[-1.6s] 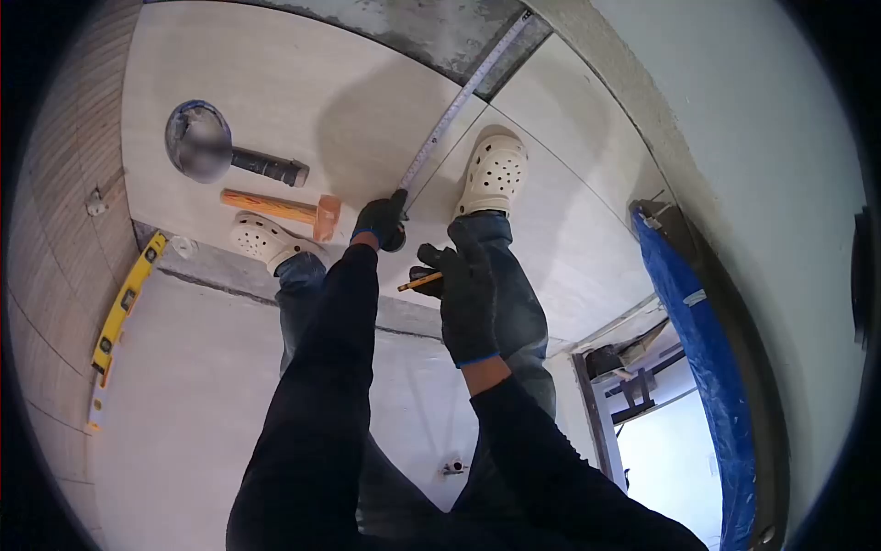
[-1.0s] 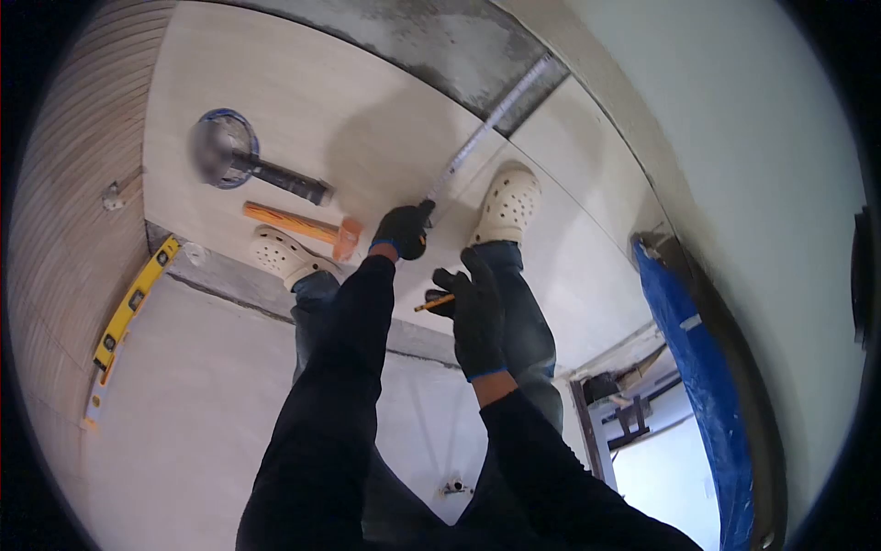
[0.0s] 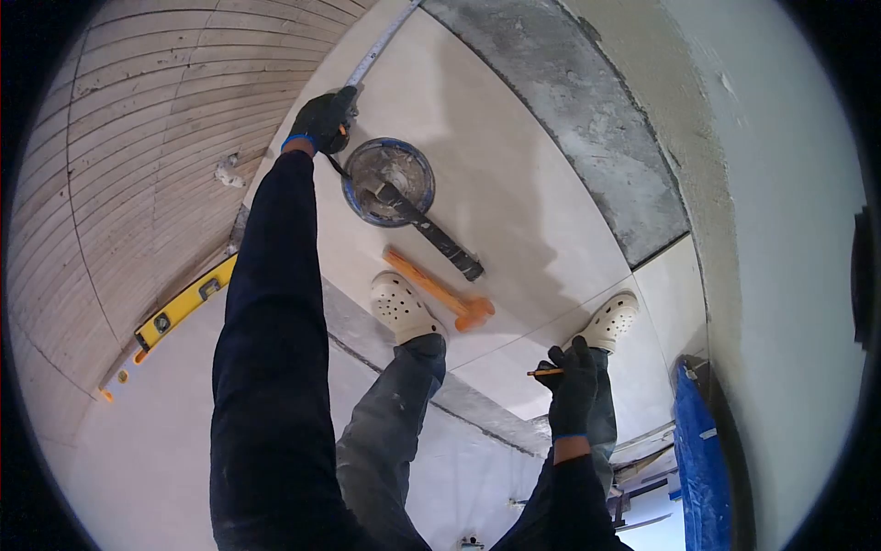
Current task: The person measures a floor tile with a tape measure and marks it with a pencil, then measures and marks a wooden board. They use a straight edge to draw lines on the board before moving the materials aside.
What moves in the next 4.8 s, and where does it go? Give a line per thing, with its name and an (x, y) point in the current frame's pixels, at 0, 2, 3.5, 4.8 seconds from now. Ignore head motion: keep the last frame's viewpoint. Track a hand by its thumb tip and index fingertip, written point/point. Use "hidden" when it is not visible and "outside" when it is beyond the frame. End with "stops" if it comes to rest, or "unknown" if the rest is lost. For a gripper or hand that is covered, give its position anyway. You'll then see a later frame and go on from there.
black and orange tape measure: (339, 125) outside (668, 543) (694, 512)
left hand: (353, 90)/(353, 112) outside/(292, 542) (660, 547)/(663, 539) (690, 513)/(690, 509)
right hand: (569, 353)/(575, 339) (518, 547)/(531, 539) outside (590, 541)/(587, 538)

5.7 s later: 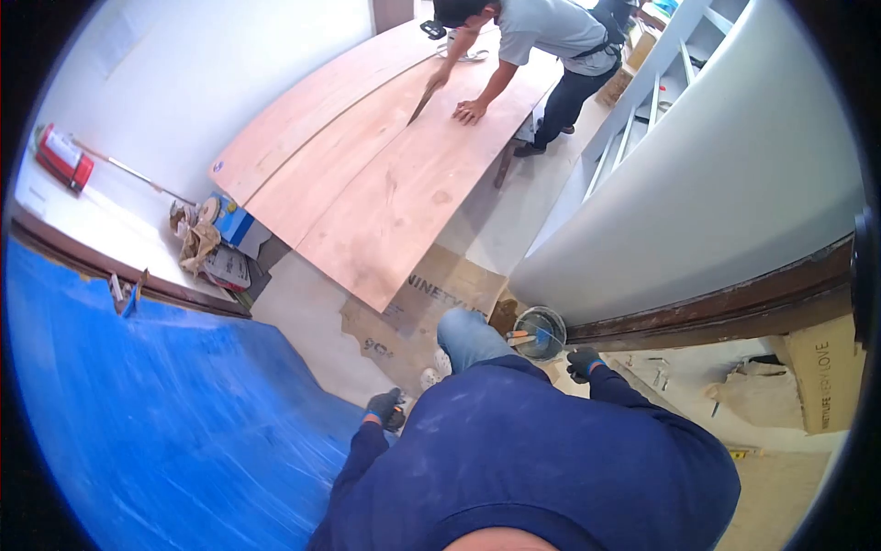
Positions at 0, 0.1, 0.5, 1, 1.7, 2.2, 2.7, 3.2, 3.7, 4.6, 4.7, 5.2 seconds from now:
black and orange tape measure: (396, 415) (399, 411) (375, 361) (417, 239) (439, 197) (498, 136) (541, 102) (552, 82) (561, 56) (569, 40) (565, 37) (555, 32)
left hand: (400, 393)/(396, 401) (406, 388)/(406, 398) (383, 349)/(379, 350) (429, 221)/(424, 232) (451, 190)/(445, 196) (503, 135)/(504, 135) (543, 102)/(544, 98) (554, 83)/(554, 79) (563, 57)/(566, 56) (567, 36)/(569, 40) (564, 34)/(566, 37) (550, 28)/(551, 30)
right hand: (566, 357)/(569, 365) (561, 350)/(561, 359) (525, 271)/(531, 271) (554, 214)/(558, 207) (580, 146)/(581, 152) (592, 163)/(591, 158) (607, 125)/(608, 124) (609, 91)/(609, 94) (612, 90)/(613, 92) (588, 49)/(588, 54) (586, 52)/(587, 55) (595, 50)/(596, 52)

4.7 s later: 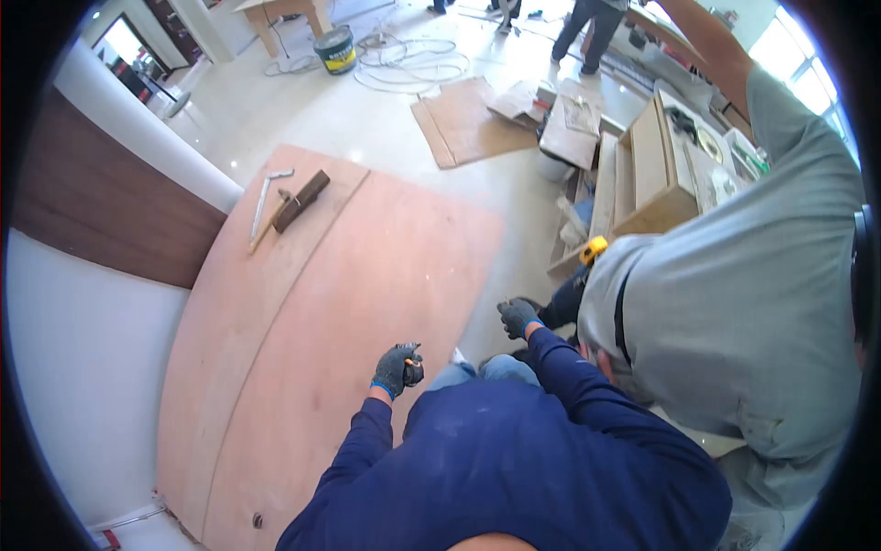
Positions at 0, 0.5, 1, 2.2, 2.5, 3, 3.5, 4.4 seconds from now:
black and orange tape measure: (412, 369) (387, 346) (447, 242) (401, 2) outside hidden hidden hidden
left hand: (410, 351)/(419, 349) (377, 326)/(382, 323) (446, 234)/(445, 231) outside outside outside outside outside
right hand: (498, 310)/(499, 316) (533, 253)/(536, 252) (527, 197)/(527, 192) (570, 12)/(568, 14) outside outside outside outside

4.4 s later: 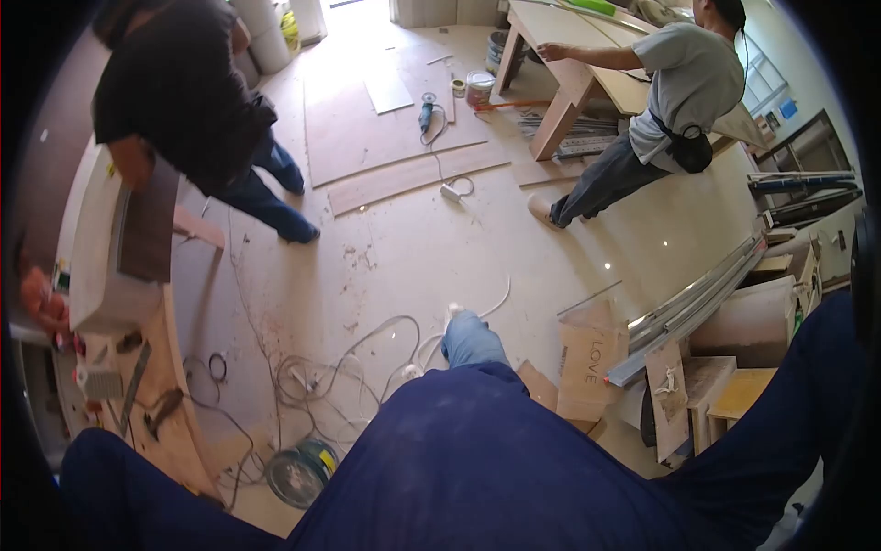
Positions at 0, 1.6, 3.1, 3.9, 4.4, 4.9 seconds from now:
black and orange tape measure: hidden (357, 67) (353, 4) (334, 12) (375, 5) (401, 14)

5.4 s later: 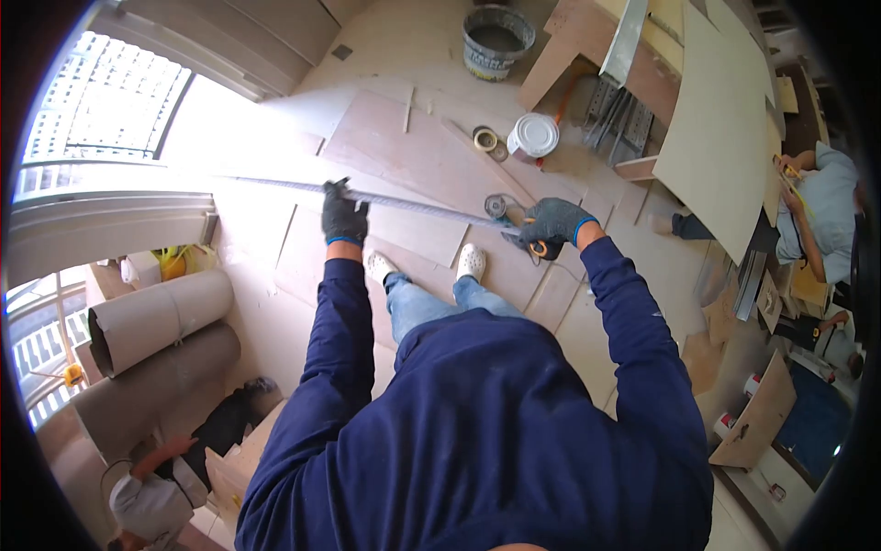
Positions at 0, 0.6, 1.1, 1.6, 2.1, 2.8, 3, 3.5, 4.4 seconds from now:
black and orange tape measure: (540, 245) (562, 217) (535, 212) (467, 222) (410, 237) (393, 238) (402, 231) (383, 229) (370, 231)
left hand: (325, 185)/(345, 177) (248, 183)/(269, 169) (218, 200)/(236, 183) (207, 187)/(222, 175) (233, 179)/(252, 170) (231, 176)/(250, 170) (228, 177)/(247, 170) (226, 187)/(247, 178) (318, 223)/(322, 206)
right hand: (532, 241)/(530, 237) (554, 210)/(544, 204) (514, 213)/(523, 201) (449, 221)/(453, 209) (399, 234)/(401, 227) (370, 233)/(394, 223) (393, 226)/(390, 220) (371, 221)/(373, 214) (351, 222)/(367, 217)

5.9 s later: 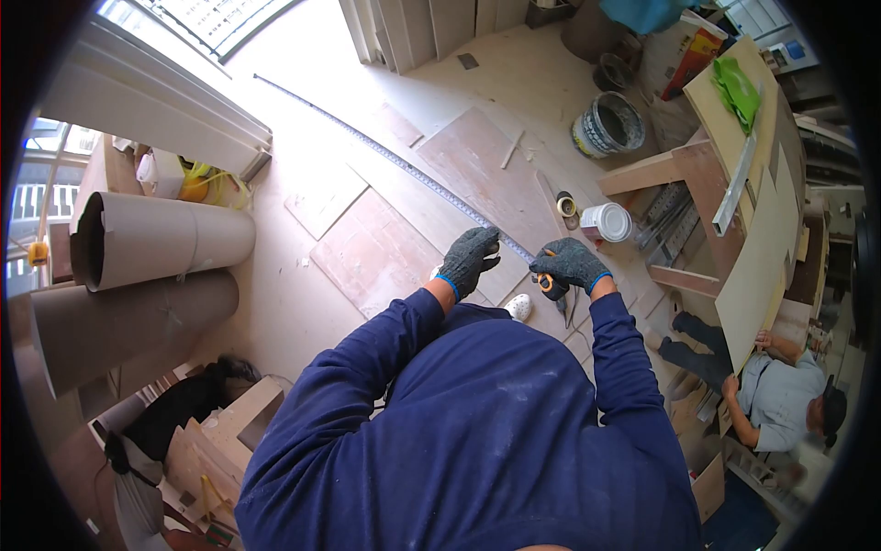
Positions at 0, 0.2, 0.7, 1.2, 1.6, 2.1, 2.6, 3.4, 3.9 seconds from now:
black and orange tape measure: (548, 281) (546, 280) (532, 275) (512, 267) (506, 270) (541, 318) (549, 312) (543, 300) (542, 299)
left hand: (489, 233)/(494, 231) (487, 233)/(491, 231) (495, 241)/(498, 235) (506, 270)/(513, 248) (505, 271)/(509, 258) (512, 301)/(516, 285) (513, 324)/(512, 330) (517, 331)/(515, 337) (519, 329)/(516, 336)
right hand: (537, 268)/(541, 265) (534, 268)/(538, 264) (530, 250)/(533, 249) (507, 238)/(495, 224) (501, 266)/(493, 249) (538, 315)/(536, 311) (544, 303)/(544, 308) (541, 297)/(540, 297) (541, 295)/(540, 294)

